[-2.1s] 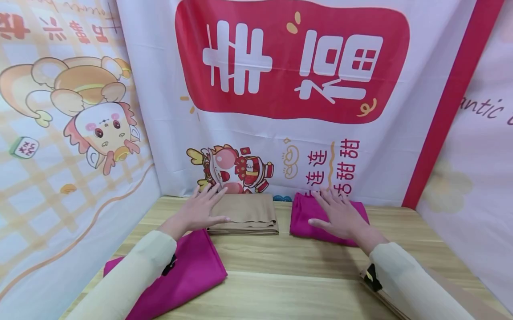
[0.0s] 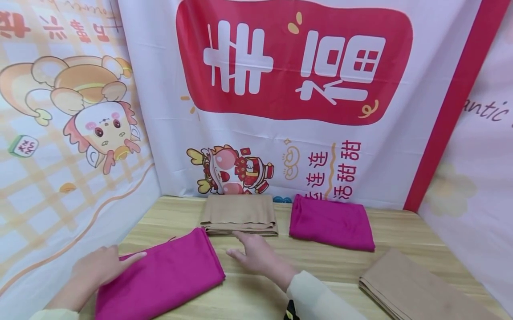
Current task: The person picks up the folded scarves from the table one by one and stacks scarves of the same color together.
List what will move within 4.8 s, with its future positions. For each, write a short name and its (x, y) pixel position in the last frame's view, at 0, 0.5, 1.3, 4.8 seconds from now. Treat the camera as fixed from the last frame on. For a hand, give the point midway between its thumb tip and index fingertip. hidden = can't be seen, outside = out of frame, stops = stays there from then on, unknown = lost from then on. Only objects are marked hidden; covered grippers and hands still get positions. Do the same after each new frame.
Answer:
larger folded magenta scarf: (162, 276) (162, 276) (161, 275) (169, 259)
left hand: (127, 257) (113, 270) (113, 270) unknown
right hand: (225, 239) (213, 249) (206, 253) (209, 236)

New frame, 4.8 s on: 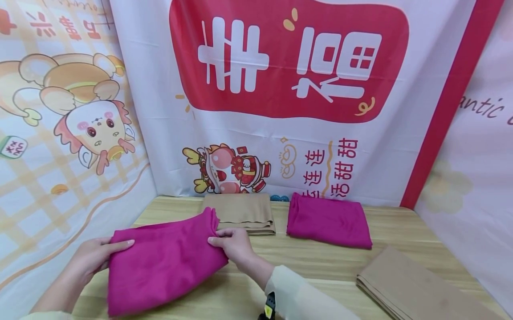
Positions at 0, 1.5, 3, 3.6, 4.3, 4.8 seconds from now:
larger folded magenta scarf: (164, 261) (200, 254) (216, 267) (215, 270) (216, 274) (216, 275)
right hand: (206, 236) (239, 238) (257, 265) (256, 273) (256, 277) (258, 279)

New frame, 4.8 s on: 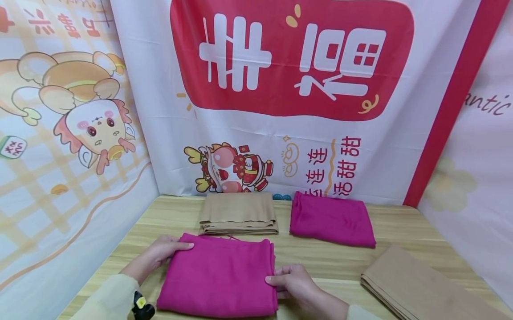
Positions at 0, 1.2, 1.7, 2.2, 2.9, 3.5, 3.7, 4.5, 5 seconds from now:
left hand: (188, 248) (189, 250) (190, 249) (186, 247) (181, 237) (187, 221) (196, 218) (251, 210) (279, 208)
right hand: (262, 279) (263, 286) (264, 284) (267, 282) (279, 272) (295, 251) (305, 241) (345, 217) (360, 209)

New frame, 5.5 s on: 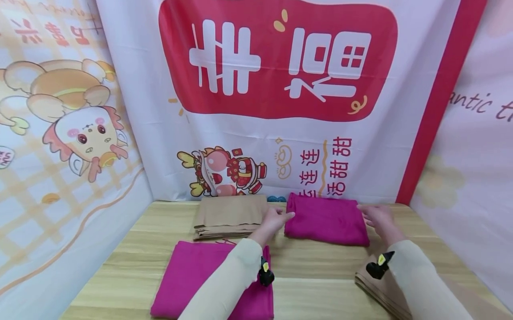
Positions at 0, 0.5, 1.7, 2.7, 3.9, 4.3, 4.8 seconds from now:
left hand: (285, 211) (286, 212) (289, 217) (291, 217) (292, 214) (293, 211) (295, 208)
right hand: (357, 208) (355, 213) (357, 220) (356, 220) (357, 219) (356, 216) (353, 212)

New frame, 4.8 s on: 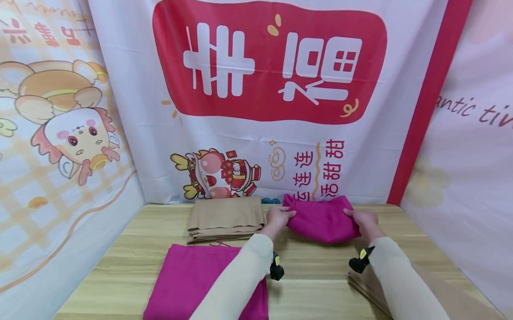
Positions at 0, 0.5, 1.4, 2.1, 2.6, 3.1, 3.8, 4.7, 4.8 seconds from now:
smaller folded magenta scarf: (321, 219) (322, 218) (322, 217) (320, 215) (317, 213) (313, 212) (302, 214) (278, 220) (276, 220)
left hand: (289, 209) (289, 207) (285, 202) (282, 199) (278, 196) (274, 194) (261, 196) (237, 200) (234, 201)
right hand: (346, 213) (345, 210) (341, 207) (339, 204) (337, 200) (333, 198) (325, 199) (303, 202) (300, 203)

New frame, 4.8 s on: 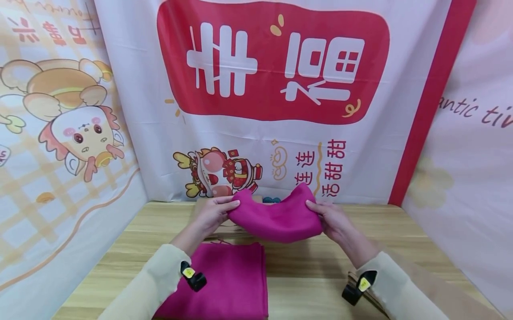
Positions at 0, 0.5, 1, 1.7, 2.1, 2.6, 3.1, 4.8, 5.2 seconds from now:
smaller folded magenta scarf: (277, 219) (259, 223) (243, 228) (223, 240) (214, 249) (209, 260) (208, 267) (209, 275) (209, 274)
left hand: (236, 199) (219, 205) (203, 211) (181, 225) (171, 236) (166, 249) (163, 258) (160, 283) (156, 281)
right hand: (301, 202) (285, 206) (272, 211) (254, 224) (245, 234) (241, 245) (243, 253) (249, 274) (253, 273)

